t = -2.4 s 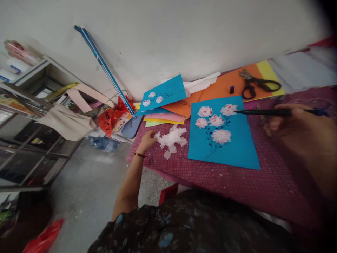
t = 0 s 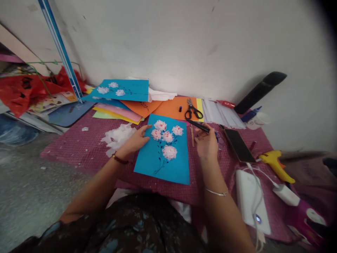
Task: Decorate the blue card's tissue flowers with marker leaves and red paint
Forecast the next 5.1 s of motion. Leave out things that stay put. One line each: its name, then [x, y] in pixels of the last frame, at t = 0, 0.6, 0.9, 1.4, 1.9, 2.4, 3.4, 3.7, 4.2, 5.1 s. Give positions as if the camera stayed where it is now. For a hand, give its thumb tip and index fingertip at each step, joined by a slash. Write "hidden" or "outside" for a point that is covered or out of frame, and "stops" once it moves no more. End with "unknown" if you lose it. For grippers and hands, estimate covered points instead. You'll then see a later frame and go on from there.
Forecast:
black marker with blue end: [200, 126] [205, 134] [200, 140] [198, 138] [190, 134] [190, 140] [204, 140] [200, 140] [189, 134] [190, 138]
left hand: [149, 140]/[153, 128] [171, 169]/[168, 168] [182, 202]/[171, 191] [169, 217]/[157, 205] [169, 219]/[161, 215] [156, 162]/[154, 165] [155, 155]/[156, 160] [154, 157]/[153, 164] [158, 158]/[150, 162] [157, 157]/[150, 162]
right hand: [213, 127]/[204, 125] [219, 126]/[210, 133] [211, 126]/[205, 135] [199, 129]/[199, 136] [193, 132]/[190, 131] [191, 135]/[189, 137] [203, 137]/[200, 137] [200, 139]/[196, 137] [184, 132]/[186, 134] [186, 135]/[187, 138]

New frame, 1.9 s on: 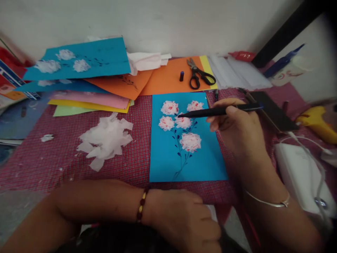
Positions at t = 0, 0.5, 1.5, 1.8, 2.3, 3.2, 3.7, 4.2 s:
black marker with blue end: [220, 110] [215, 120] [237, 114] [231, 116] [216, 110] [214, 116] [207, 119] [205, 124]
left hand: [216, 250]/[198, 239] [168, 163]/[166, 167] [164, 153]/[167, 158] [163, 156]/[163, 164] [169, 156]/[158, 163] stops
right hand: [228, 105]/[216, 105] [216, 111]/[212, 116] [235, 111]/[228, 111] [231, 114]/[222, 113] [204, 109]/[207, 112] [205, 113]/[208, 118] [197, 117]/[200, 120] [194, 124]/[196, 124]

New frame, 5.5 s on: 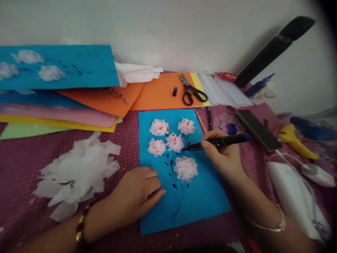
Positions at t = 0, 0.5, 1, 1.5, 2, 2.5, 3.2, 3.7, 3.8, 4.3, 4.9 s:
black marker with blue end: [216, 143] [220, 133] [221, 131] [217, 131] [222, 131] [222, 129] [224, 127] [223, 129] [223, 130] [223, 127] [220, 127]
right hand: [201, 141]/[203, 144] [208, 130]/[210, 132] [208, 129]/[209, 130] [206, 129]/[207, 129] [209, 128]/[210, 129] [211, 127]/[211, 129] [213, 125]/[213, 125] [210, 130]/[209, 127] [211, 130]/[211, 127] [211, 128]/[210, 124] [210, 127]/[210, 124]

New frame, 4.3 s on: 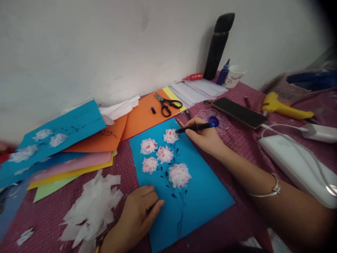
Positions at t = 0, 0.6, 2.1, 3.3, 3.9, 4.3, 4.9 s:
black marker with blue end: [196, 127] [193, 128] [180, 131] [182, 123] [180, 125] stops
left hand: [162, 199]/[153, 213] [163, 199]/[153, 213] [166, 201]/[162, 210] stops
right hand: [187, 131]/[185, 128] [185, 131]/[184, 129] [176, 136]/[173, 133] [175, 124]/[179, 124] [173, 127]/[176, 125] [173, 128]/[175, 126] [175, 127]/[177, 126]

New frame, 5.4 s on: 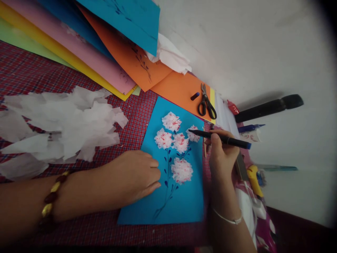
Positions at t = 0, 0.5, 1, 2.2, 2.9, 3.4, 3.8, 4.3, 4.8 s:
black marker with blue end: [219, 138] [219, 138] [220, 139] [225, 140] [231, 140] [231, 139] [230, 140] [229, 138] [227, 138]
right hand: [212, 134]/[210, 133] [213, 135]/[211, 133] [214, 136]/[213, 136] [219, 135]/[218, 139] [225, 137]/[223, 140] [224, 135]/[222, 136] [220, 136]/[219, 134] stops

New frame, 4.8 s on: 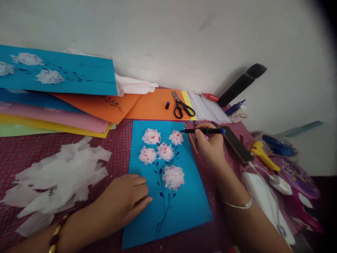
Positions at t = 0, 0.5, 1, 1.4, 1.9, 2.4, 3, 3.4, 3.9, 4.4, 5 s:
black marker with blue end: [203, 131] [198, 134] [200, 132] [201, 135] [195, 134] [186, 139] [165, 136] [164, 135] [170, 125] [171, 125] [179, 123]
right hand: [196, 131]/[196, 130] [191, 136]/[190, 132] [194, 134]/[193, 131] [193, 136]/[191, 134] [190, 136]/[189, 132] [181, 139]/[180, 135] [158, 136]/[158, 135] [159, 135]/[159, 132] [166, 128]/[168, 123] [168, 127]/[169, 122] [174, 123]/[175, 124]

